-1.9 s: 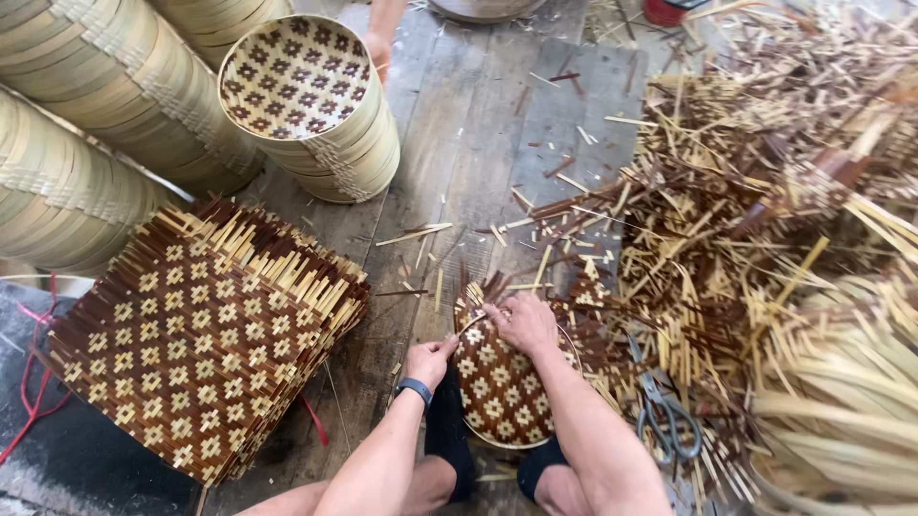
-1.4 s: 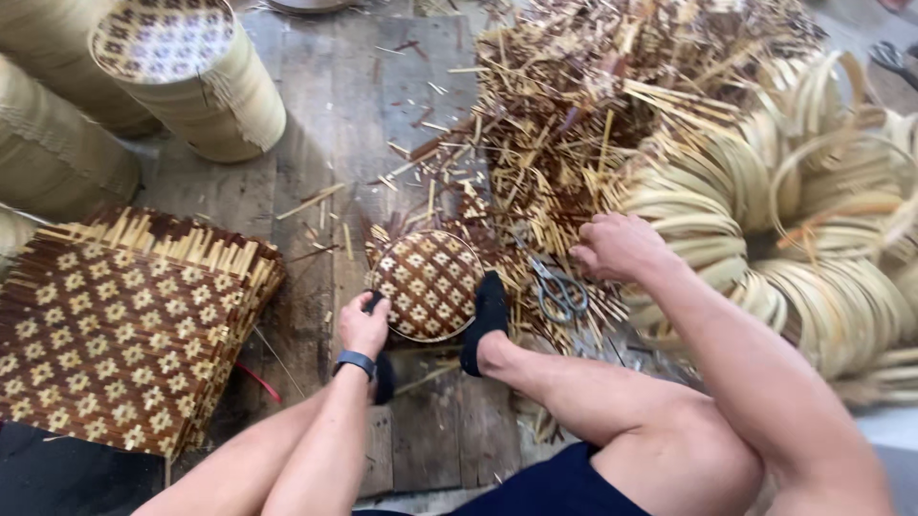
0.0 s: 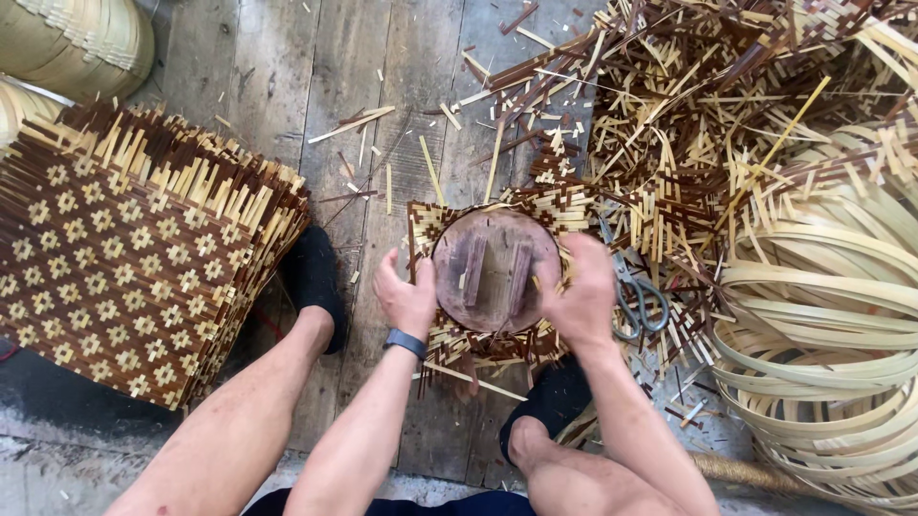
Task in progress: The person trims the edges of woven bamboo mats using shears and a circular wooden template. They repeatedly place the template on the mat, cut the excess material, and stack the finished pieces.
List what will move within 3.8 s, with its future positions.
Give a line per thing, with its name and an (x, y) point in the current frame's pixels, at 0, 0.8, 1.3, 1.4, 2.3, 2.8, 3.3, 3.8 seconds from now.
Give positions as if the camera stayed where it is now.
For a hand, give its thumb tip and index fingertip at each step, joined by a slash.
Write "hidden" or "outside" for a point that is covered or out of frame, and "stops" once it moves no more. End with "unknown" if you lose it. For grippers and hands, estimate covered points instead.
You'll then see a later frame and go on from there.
round wooden template: (496, 269) (499, 272) (517, 274) (517, 272) (511, 268) (513, 276) stops
metal shears: (628, 284) (628, 284) (628, 284) (628, 284) (649, 368) (586, 307) (604, 295) (593, 289)
woven bamboo mat with round rim: (493, 278) (490, 279) (514, 280) (514, 277) (510, 275) (510, 281) stops
left hand: (430, 258)/(400, 249) (478, 295)/(471, 249) (470, 224)/(443, 178) (501, 249)/(469, 206) (537, 285)/(486, 239) (533, 303)/(503, 242) (525, 309)/(511, 244) (520, 316)/(522, 250)
right hand: (544, 267)/(560, 242) (486, 311)/(485, 244) (488, 303)/(512, 235) (491, 291)/(513, 239) (634, 398)/(653, 405) (588, 328)/(601, 345) (618, 302)/(632, 305) (608, 294)/(634, 296)

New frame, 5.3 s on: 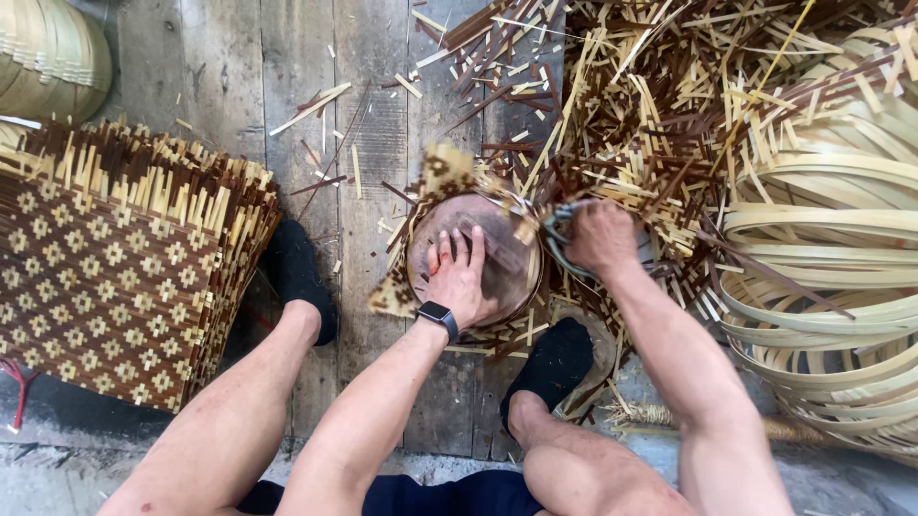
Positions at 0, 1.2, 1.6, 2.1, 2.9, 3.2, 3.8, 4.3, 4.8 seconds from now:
round wooden template: (473, 259) (475, 265) (474, 269) (474, 273) (472, 272) stops
metal shears: (556, 229) (543, 228) (537, 225) (536, 223) (556, 233) (556, 229) (548, 228) (588, 151) (639, 289)
woven bamboo offcut: (495, 193) (609, 242) (597, 236) (604, 222) (591, 263) (587, 251) (575, 256) (588, 196) (521, 43)
left hand: (494, 303)/(474, 225) (499, 302)/(467, 227) (485, 313)/(479, 234) (469, 318)/(495, 243) (503, 312)/(480, 233) (491, 319)/(492, 240) (458, 330)/(503, 260) (456, 326)/(505, 259) (463, 325)/(505, 256)
right hand: (571, 228)/(588, 231) (584, 235)/(591, 225) (562, 246)/(583, 232) (621, 222)/(602, 205) (580, 231)/(592, 238) (577, 230)/(589, 235) (584, 232)/(596, 236) (648, 137)/(663, 145) (639, 301)/(658, 281)

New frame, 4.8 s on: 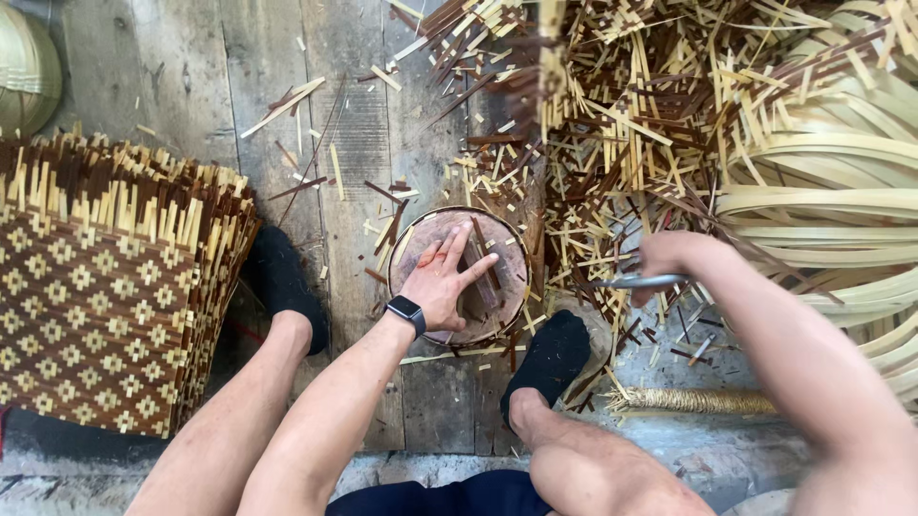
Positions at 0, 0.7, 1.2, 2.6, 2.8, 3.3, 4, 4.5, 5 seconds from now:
round wooden template: (459, 277) (466, 274) (463, 274) (470, 241) (473, 245) (487, 247) (563, 255) (520, 260) (444, 222)
metal shears: (635, 281) (600, 213) stops
woven bamboo mat with round rim: (459, 277) (465, 274) (463, 275) (471, 241) (473, 245) (480, 232) (378, 211) outside outside
left hand: (458, 327)/(498, 255) (474, 220)/(470, 190) (478, 210)/(477, 200) (435, 296)/(429, 300) (420, 274)/(405, 272) (444, 272)/(425, 247) (332, 252)/(336, 252) (458, 233)/(470, 249) (204, 267)/(117, 241)
right hand: (636, 295)/(655, 273) (590, 242)/(610, 238) (524, 259)/(532, 261) (528, 273)/(535, 277) (537, 282)/(536, 294) (458, 297)/(515, 229) (559, 289)/(566, 261) (550, 278)/(528, 254) (508, 262)/(499, 267)

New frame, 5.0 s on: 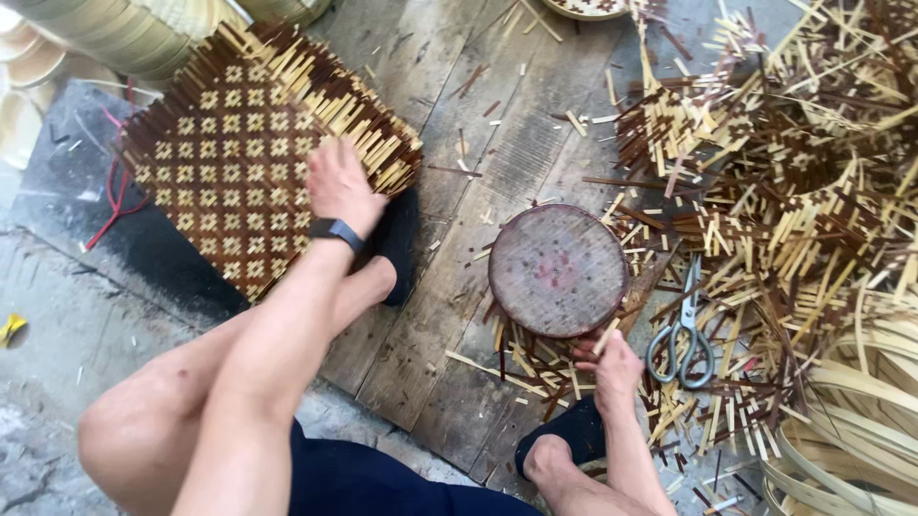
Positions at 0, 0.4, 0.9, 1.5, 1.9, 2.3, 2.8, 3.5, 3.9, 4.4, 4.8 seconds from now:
square woven bamboo mat: (251, 165) (257, 155) (261, 148) (550, 212) (572, 265) (577, 273) (561, 263) (557, 258) (564, 268) (581, 272) (581, 272)
bamboo hoop: hidden hidden hidden hidden hidden hidden hidden outside outside outside (758, 302)
left hand: (386, 199)/(351, 145) (335, 230)/(299, 186) (323, 231)/(299, 199) (503, 309)/(523, 305) (509, 268)/(501, 246) (506, 257)/(489, 239) (512, 255)/(502, 240) (502, 252)/(491, 237) (506, 257)/(483, 225) (673, 249)/(705, 252) (662, 388)/(676, 365)
right hand: (608, 332)/(593, 332) (625, 354)/(612, 354) (618, 356)/(606, 355) (681, 336)/(652, 315) (637, 322)/(637, 311) (674, 334)/(688, 327) outside outside outside outside (695, 424)/(733, 365)

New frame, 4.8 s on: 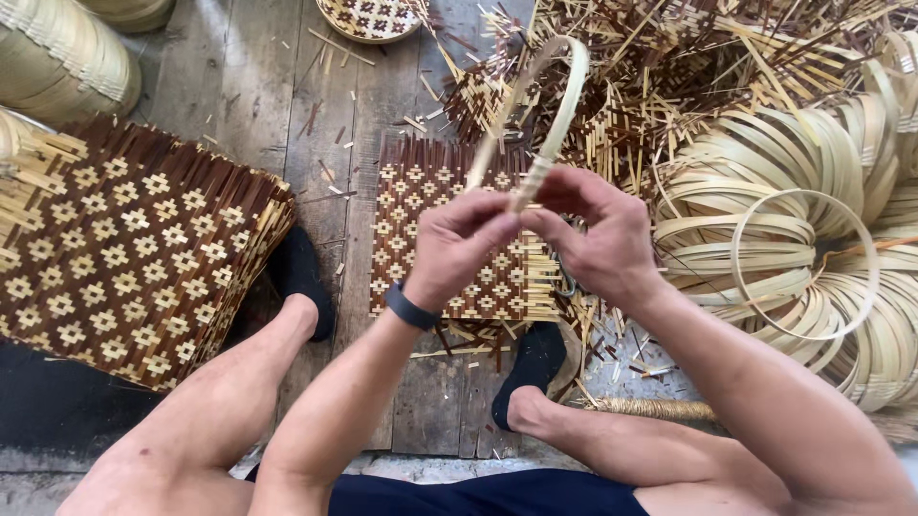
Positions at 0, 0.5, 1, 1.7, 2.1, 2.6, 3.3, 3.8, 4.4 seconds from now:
bamboo hoop: (528, 126) (499, 273) (530, 316) (459, 245) (440, 219) (446, 231) stops
left hand: (509, 216)/(511, 199) (476, 207)/(473, 207) (461, 180)/(466, 243) (391, 171)/(389, 201) (358, 181)/(368, 199) (387, 232)/(381, 224) stops
right hand: (532, 220)/(540, 179) (506, 204)/(515, 184) (468, 229)/(475, 218) (539, 184)/(525, 209) (516, 215)/(516, 212) (505, 229)/(511, 223) (501, 232)/(505, 224) (500, 235)/(505, 228) (492, 230)/(502, 223)

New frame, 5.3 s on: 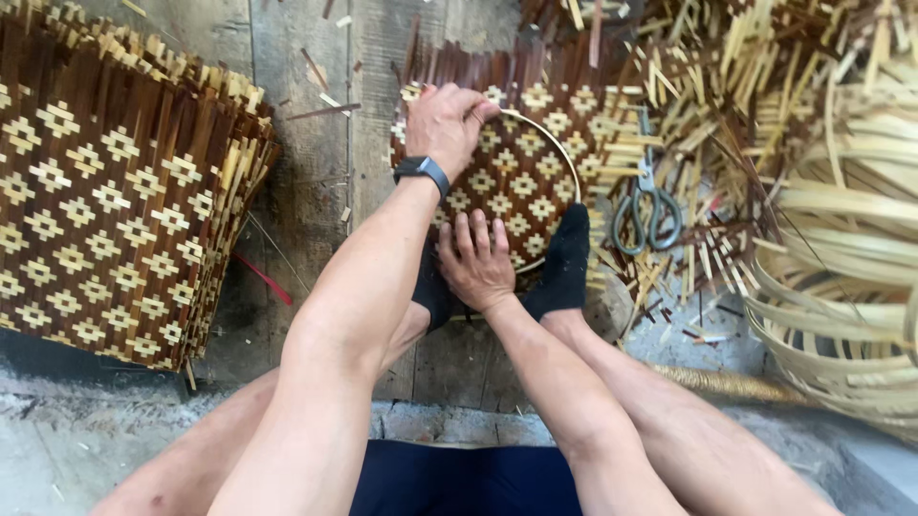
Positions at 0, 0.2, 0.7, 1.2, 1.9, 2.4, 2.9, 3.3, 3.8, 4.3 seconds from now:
square woven bamboo mat: (502, 165) (506, 160) (495, 184) (490, 192) (488, 192) (492, 198) (489, 203) (486, 204) (489, 210) (488, 194)
bamboo hoop: (499, 192) (498, 191) (492, 197) (488, 202) (486, 203) (490, 206) (491, 213) (490, 210) (494, 215) (488, 199)
left hand: (493, 104)/(481, 102) (496, 103)/(491, 91) (499, 102)/(487, 111) (502, 107)/(486, 114) (501, 110)/(485, 119) (505, 114)/(491, 113) (434, 157)/(423, 148) (424, 149)/(416, 153) (407, 173)/(407, 193) (400, 203)/(379, 197)
right hand: (442, 257)/(443, 225) (454, 243)/(464, 212) (533, 115)/(532, 113) (545, 129)/(547, 127) (568, 130)/(560, 152) (543, 120)/(559, 133) (451, 135)/(481, 129) (439, 123)/(476, 132) (418, 148)/(477, 145) (623, 193)/(652, 188)

